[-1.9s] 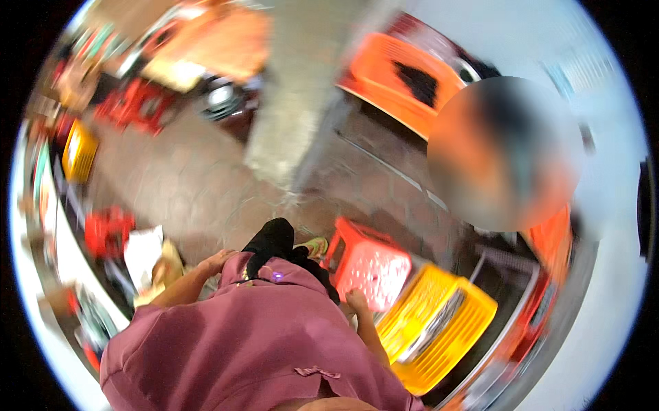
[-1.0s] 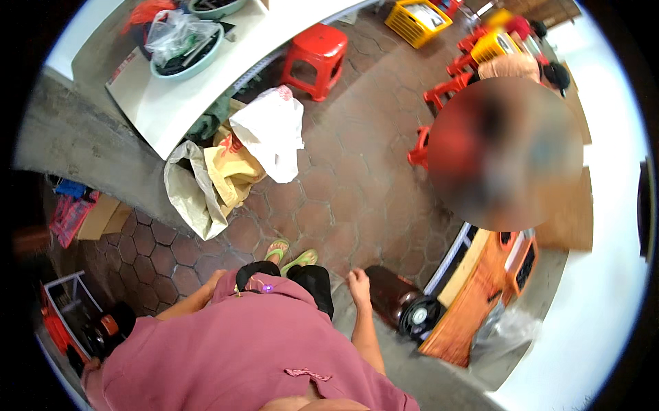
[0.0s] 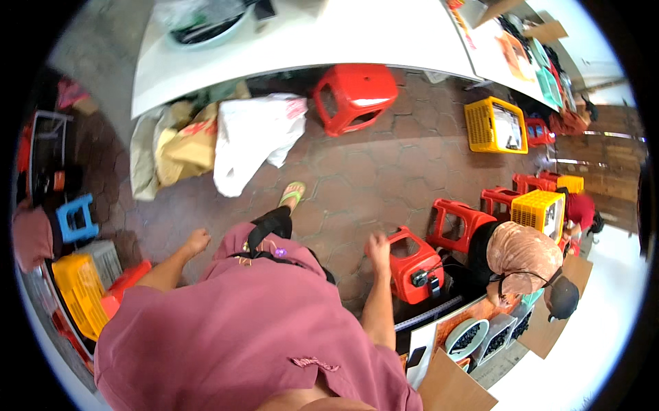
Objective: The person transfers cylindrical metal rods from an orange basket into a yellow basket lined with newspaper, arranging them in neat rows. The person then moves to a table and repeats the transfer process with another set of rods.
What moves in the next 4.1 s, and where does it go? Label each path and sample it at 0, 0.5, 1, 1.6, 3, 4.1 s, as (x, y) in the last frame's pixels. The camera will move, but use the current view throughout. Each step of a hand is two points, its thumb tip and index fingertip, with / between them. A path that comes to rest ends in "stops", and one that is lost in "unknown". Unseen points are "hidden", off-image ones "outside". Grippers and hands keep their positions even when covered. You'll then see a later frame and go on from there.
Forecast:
orange plastic basket: (517, 57) (517, 57) (517, 57) (517, 57) (453, 83) (374, 177)
bunch of metal rods: hidden hidden hidden (519, 48) (481, 72) (366, 168)
bunch of metal rods: hidden hidden hidden (521, 62) (449, 86) (405, 206)
left hand: (209, 238)/(209, 241) (341, 147)/(339, 151) (348, 165)/(339, 167) (420, 114)/(417, 116) (491, 94)/(482, 92) (443, 209)/(439, 210)
right hand: (372, 236)/(372, 235) (402, 270)/(402, 269) (475, 165)/(474, 166) (518, 109)/(513, 111) (518, 82)/(505, 68) (381, 95)/(361, 90)

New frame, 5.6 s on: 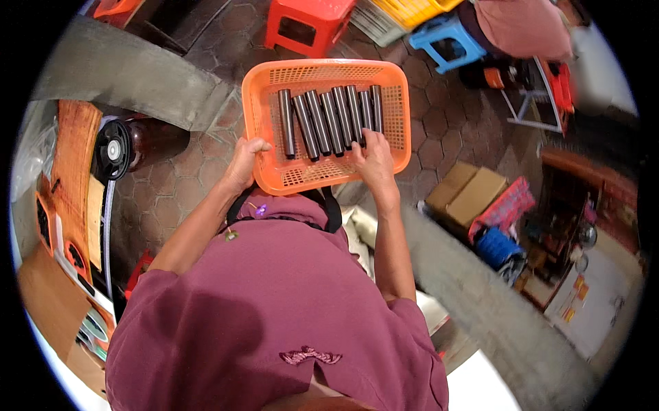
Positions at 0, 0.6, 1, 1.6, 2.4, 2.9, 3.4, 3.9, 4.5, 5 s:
orange plastic basket: (326, 125) (348, 45) (338, 20) (345, 13) (301, 27) (224, 42) (197, 37) (188, 44) (194, 47) (201, 44)
bunch of metal rods: (364, 113) (380, 18) outside outside outside (387, 20) (385, 16) (386, 12) stops
bunch of metal rods: (304, 125) (330, 46) (323, 23) (332, 20) (307, 27) (233, 41) (195, 29) (180, 29) (188, 35) (199, 35)
left hand: (264, 146)/(271, 139) (308, 25)/(307, 20) outside outside outside outside outside outside outside outside
right hand: (356, 145)/(366, 133) (368, 26)/(382, 15) outside outside outside (394, 19)/(396, 15) (387, 15)/(388, 11) stops

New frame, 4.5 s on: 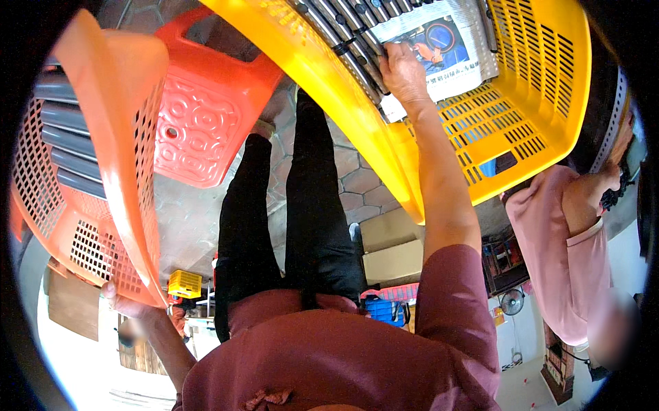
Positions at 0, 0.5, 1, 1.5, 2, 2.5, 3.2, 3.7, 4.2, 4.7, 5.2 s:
orange plastic basket: (88, 164) (92, 163) (98, 160) (112, 152) (137, 142) (144, 163) (172, 140) (138, 112) (75, 146) (88, 149) (91, 152)
bunch of metal rods: (74, 161) (83, 159) (95, 157) (113, 155) (124, 142) (151, 105) (125, 163) (443, 55) (418, 42) (406, 43) (408, 43)
left hand: (110, 283)/(104, 249) (113, 281)/(108, 245) (112, 281)/(108, 240) (113, 284)/(110, 241) (110, 276)/(100, 218) (125, 261)/(114, 199) (138, 255)/(121, 189) (99, 262)/(94, 208) (89, 265)/(86, 228) (97, 269)/(96, 226) (95, 268)/(93, 229)
right hand: (381, 59)/(387, 48) (382, 65)/(387, 50) (381, 65)/(387, 49) (400, 66)/(405, 55) (488, 30)/(498, 20) (157, 107)/(180, 9) (162, 178)/(124, 140) (430, 86)/(457, 63) (413, 61)/(436, 38) (407, 51)/(424, 42) (413, 45)/(430, 36)

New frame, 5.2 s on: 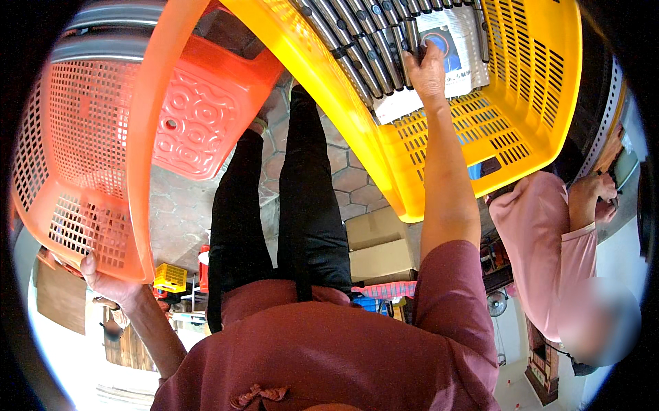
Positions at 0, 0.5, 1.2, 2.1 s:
right hand: (408, 52)/(425, 44) (400, 67)/(410, 63) (414, 60)/(426, 58) (390, 81)/(393, 69)

